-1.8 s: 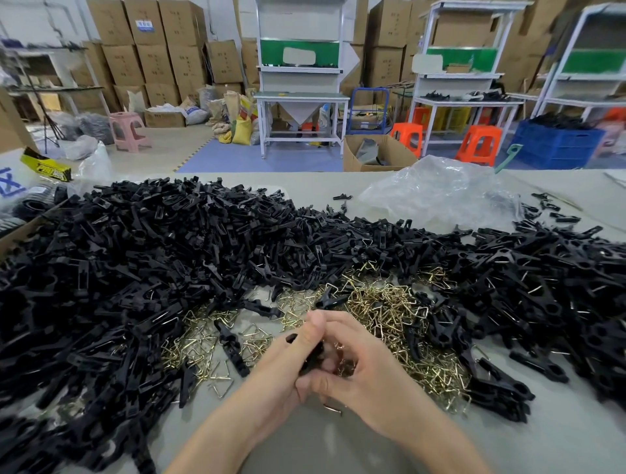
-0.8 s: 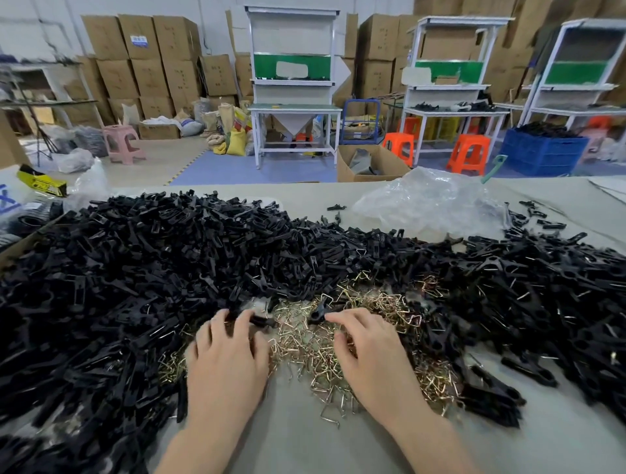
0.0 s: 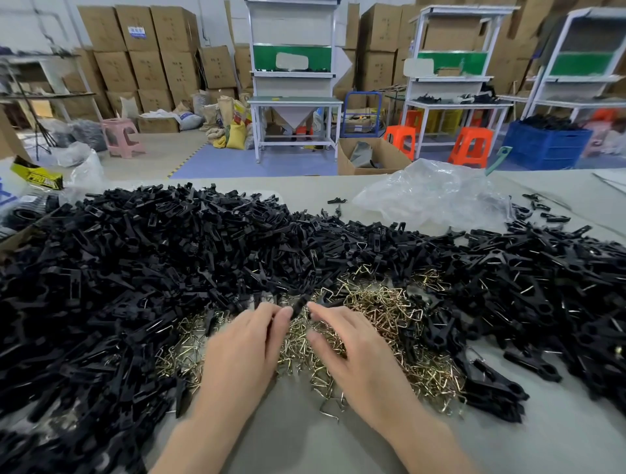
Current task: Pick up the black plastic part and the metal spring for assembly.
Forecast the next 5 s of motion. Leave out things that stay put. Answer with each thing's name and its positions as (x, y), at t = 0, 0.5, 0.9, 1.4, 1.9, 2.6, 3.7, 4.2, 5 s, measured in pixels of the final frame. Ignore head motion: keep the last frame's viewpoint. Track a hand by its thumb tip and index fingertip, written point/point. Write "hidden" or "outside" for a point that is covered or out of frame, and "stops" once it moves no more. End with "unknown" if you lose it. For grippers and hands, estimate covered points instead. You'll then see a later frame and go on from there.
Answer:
black plastic clip half: (301, 306) (338, 304) (353, 303) (350, 300) (343, 302) (343, 304) (334, 309) (330, 309) (321, 314)
black plastic clip half: hidden hidden hidden hidden hidden (256, 337) (308, 316) (312, 313) (313, 315)
left hand: (286, 311)/(280, 322) (276, 306)/(288, 322) (259, 325)/(263, 326) (252, 324)/(257, 319) (228, 300)/(236, 296) (252, 333)/(264, 324) (301, 331)/(314, 308) (314, 324)/(327, 309) (319, 328)/(320, 298)
right hand: (309, 332)/(305, 301) (337, 310)/(344, 297) (347, 306)/(353, 279) (337, 313)/(341, 283) (333, 312)/(335, 291) (334, 315)/(333, 293) (329, 323)/(328, 297) (326, 325)/(327, 293) (323, 327)/(319, 299)

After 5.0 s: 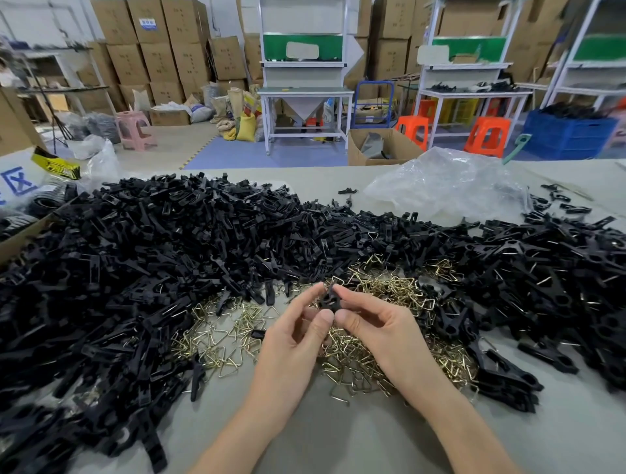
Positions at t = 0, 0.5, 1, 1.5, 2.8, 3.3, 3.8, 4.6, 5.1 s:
black plastic clip half: (334, 301) (331, 310) (331, 306) (334, 317) (326, 301) (326, 300) (322, 297) (334, 307) (332, 302)
black plastic clip half: (325, 302) (323, 311) (324, 307) (329, 318) (326, 313) (326, 312) (321, 307) (333, 318) (331, 315)
left hand: (331, 315)/(332, 285) (336, 324)/(334, 297) (335, 323)/(332, 287) (342, 332)/(347, 305) (323, 319)/(319, 303) (324, 322)/(319, 301) (320, 319)/(315, 303) (335, 330)/(329, 308) (332, 325)/(328, 306)
right hand: (335, 314)/(332, 286) (338, 324)/(333, 312) (339, 318)/(335, 308) (339, 321)/(336, 311) (337, 342)/(344, 337) (336, 330)/(338, 327) (345, 315)/(339, 312) (351, 304)/(350, 304) (353, 302)/(344, 297)

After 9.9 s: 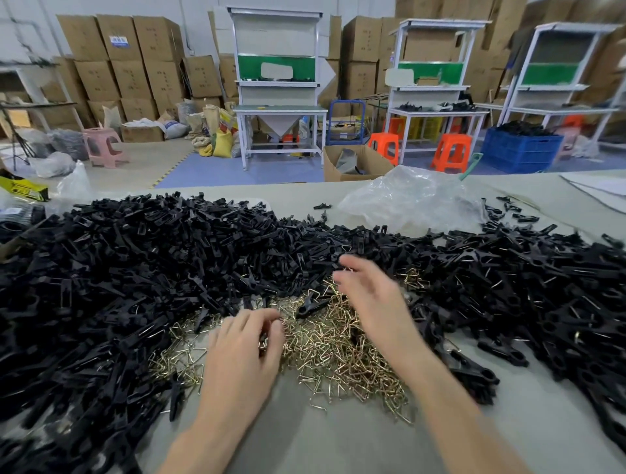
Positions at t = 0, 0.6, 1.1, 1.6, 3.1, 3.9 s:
black plastic clip half: hidden hidden (314, 312) (318, 312) (309, 313) (304, 337)
black plastic clip half: hidden (263, 306) (268, 337) (262, 310) (299, 315) (300, 336)
left hand: (280, 325)/(282, 322) (257, 314)/(262, 302) (288, 320)/(298, 314) (274, 322)/(282, 300) (292, 323)/(294, 315) (298, 333)/(308, 301)
right hand: (340, 275)/(337, 255) (306, 318)/(303, 297) (307, 316)/(300, 301) (295, 324)/(301, 313) (300, 326)/(288, 308) (305, 335)/(293, 299)

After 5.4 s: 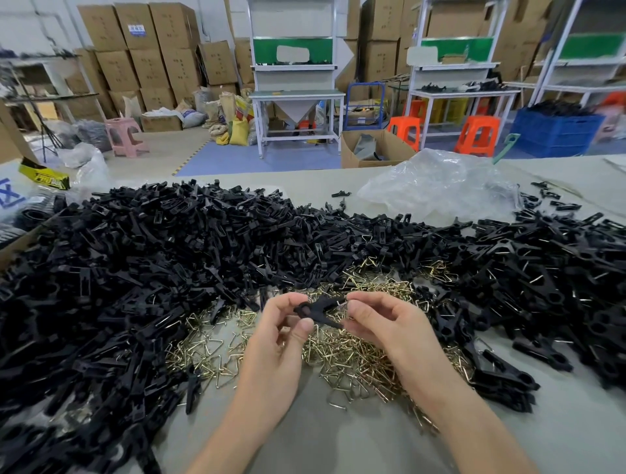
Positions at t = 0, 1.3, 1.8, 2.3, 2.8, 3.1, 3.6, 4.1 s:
black plastic clip half: (321, 306) (331, 310) (330, 343) (328, 362) (323, 382) (318, 382) (317, 354) (315, 353)
black plastic clip half: (318, 317) (326, 322) (321, 362) (326, 362) (319, 383) (314, 383) (314, 357) (312, 355)
left hand: (308, 322)/(311, 303) (316, 322)/(323, 308) (327, 341)/(354, 340) (360, 377)/(376, 369) (364, 397)/(358, 421) (356, 389)/(347, 420) (362, 353)/(355, 359) (361, 343)/(359, 363)
right hand: (348, 307)/(344, 300) (334, 313)/(322, 291) (309, 342)/(302, 341) (304, 375)/(310, 385) (300, 402)/(299, 392) (299, 397)/(290, 387) (290, 379)/(281, 324) (291, 364)/(282, 336)

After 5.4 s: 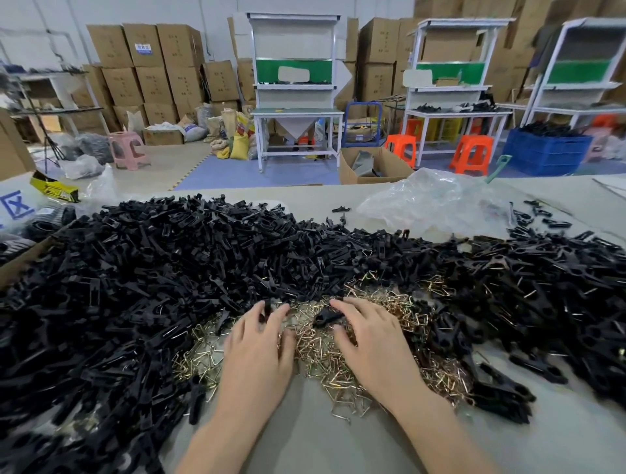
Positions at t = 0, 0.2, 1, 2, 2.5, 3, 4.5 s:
black plastic clip half: hidden hidden hidden (351, 300) (340, 309) (362, 295) (333, 307)
black plastic clip half: hidden hidden hidden (303, 303) (318, 317) (306, 319) (322, 307)
left hand: (288, 327)/(284, 300) (288, 320)/(287, 300) (290, 315)/(297, 306) (295, 312)/(301, 297) (315, 314)/(324, 311) (299, 328)/(309, 305) (318, 319)/(317, 302)
right hand: (334, 322)/(331, 294) (334, 325)/(326, 308) (338, 314)/(329, 294) (341, 310)/(338, 301) (332, 317)/(334, 303) (365, 303)/(363, 288) (326, 324)/(333, 293)

